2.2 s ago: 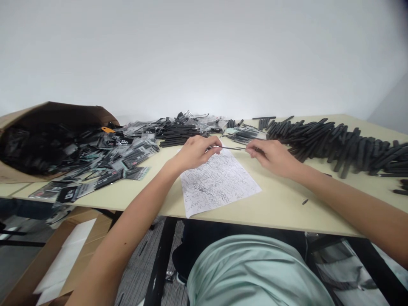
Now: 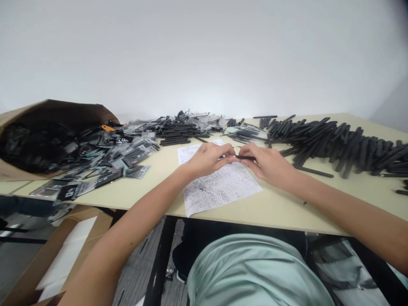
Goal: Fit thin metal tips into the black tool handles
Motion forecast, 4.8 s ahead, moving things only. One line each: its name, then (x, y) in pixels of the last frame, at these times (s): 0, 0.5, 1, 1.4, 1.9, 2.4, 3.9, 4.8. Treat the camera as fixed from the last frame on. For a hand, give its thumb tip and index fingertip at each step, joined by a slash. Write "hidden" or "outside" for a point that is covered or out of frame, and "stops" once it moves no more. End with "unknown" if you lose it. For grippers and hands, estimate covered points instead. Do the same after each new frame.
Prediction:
black pen-like tool handle: (242, 157) (238, 158) (238, 144) (236, 148) (237, 149) (236, 149) (235, 150) (236, 162)
left hand: (237, 160)/(233, 158) (238, 162)/(232, 160) (225, 147)/(219, 147) (225, 149)/(218, 149) (226, 153)/(219, 152) (226, 154)/(219, 154) (231, 155)/(221, 156) (237, 165)/(226, 169)
right hand: (243, 161)/(241, 156) (242, 160)/(238, 161) (252, 147)/(251, 145) (252, 146)/(251, 154) (254, 143)/(259, 157) (251, 147)/(253, 151) (251, 148)/(253, 156) (240, 163)/(239, 165)

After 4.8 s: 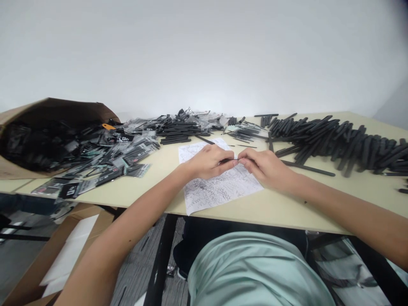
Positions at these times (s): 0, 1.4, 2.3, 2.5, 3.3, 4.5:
black pen-like tool handle: (237, 160) (337, 110) (306, 126) hidden hidden hidden
black pen-like tool handle: hidden hidden (188, 135) (183, 124) (238, 154) (235, 156)
left hand: (237, 163)/(227, 167) (187, 143)/(193, 139) (187, 138)/(191, 135) (188, 124)/(189, 119) (238, 159)/(237, 154) (228, 160)/(236, 157)
right hand: (241, 161)/(240, 163) (326, 111)/(323, 108) (295, 130)/(304, 125) (291, 129)/(299, 121) (243, 158)/(240, 160) (243, 160)/(240, 157)

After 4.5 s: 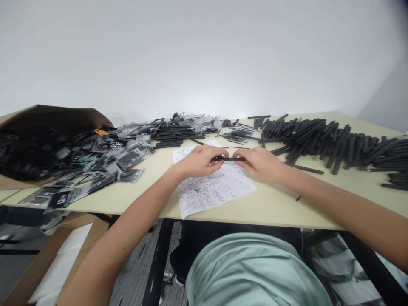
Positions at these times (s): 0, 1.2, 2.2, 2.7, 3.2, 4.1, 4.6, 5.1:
left hand: (222, 162)/(229, 159) (228, 162)/(227, 160) (230, 161)/(229, 160) (230, 163)/(229, 159) (229, 158)/(223, 164) (230, 161)/(229, 162) (230, 163)/(230, 159) (229, 158)/(223, 162)

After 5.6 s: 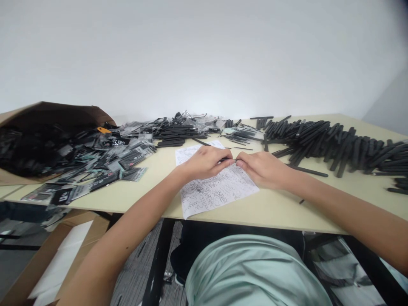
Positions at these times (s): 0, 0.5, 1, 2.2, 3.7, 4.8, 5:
black pen-like tool handle: (233, 161) (231, 161) (233, 161) (231, 162) (216, 153) (212, 148) (211, 147)
left hand: (234, 163)/(229, 164) (236, 168)/(233, 158) (235, 163)/(227, 167) (231, 162)/(223, 169) (227, 153)/(218, 156) (219, 146)/(219, 149) (217, 145)/(217, 147)
right hand: (239, 164)/(241, 166) (240, 163)/(241, 164) (239, 163)/(241, 165) (238, 165)/(237, 164) (245, 153)/(242, 155) (252, 148)/(248, 147) (255, 144)/(252, 146)

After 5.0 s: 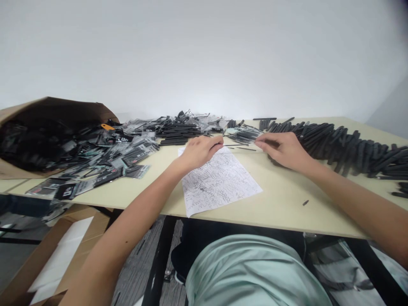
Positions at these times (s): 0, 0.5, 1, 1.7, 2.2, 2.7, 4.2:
black pen-like tool handle: (215, 146) (215, 148) (216, 154) (217, 154) (213, 143) (214, 142) (223, 154)
thin metal tip rod: (235, 145) hidden hidden hidden (236, 141) (238, 143) (236, 155)
left hand: (221, 144)/(221, 147) (222, 148)/(220, 148) (224, 155)/(220, 156) (224, 157)/(221, 156) (221, 144)/(218, 142) (224, 141)/(222, 143) (234, 157)/(234, 157)
right hand: (259, 144)/(256, 146) (263, 145)/(263, 146) (261, 150)/(261, 151) (259, 149)/(263, 152) (255, 145)/(248, 144) (257, 145)/(250, 145) (245, 158)/(239, 157)

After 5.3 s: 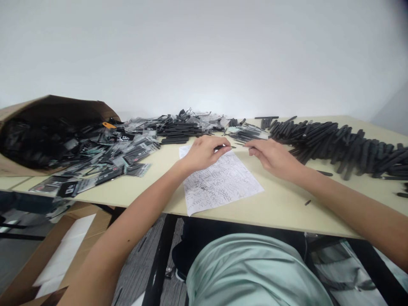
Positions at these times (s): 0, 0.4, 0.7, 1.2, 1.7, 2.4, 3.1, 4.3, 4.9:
black pen-like tool handle: (221, 147) (234, 157) (238, 158) (242, 159) (236, 157) (235, 156) (234, 155) (240, 155) (239, 156)
left hand: (231, 148)/(231, 151) (239, 159)/(230, 158) (240, 158)/(231, 162) (237, 158)/(235, 162) (238, 161)/(238, 159) stops
right hand: (252, 151)/(244, 148) (242, 164)/(240, 159) (242, 163)/(242, 159) (242, 164)/(242, 159) (244, 161)/(243, 158) stops

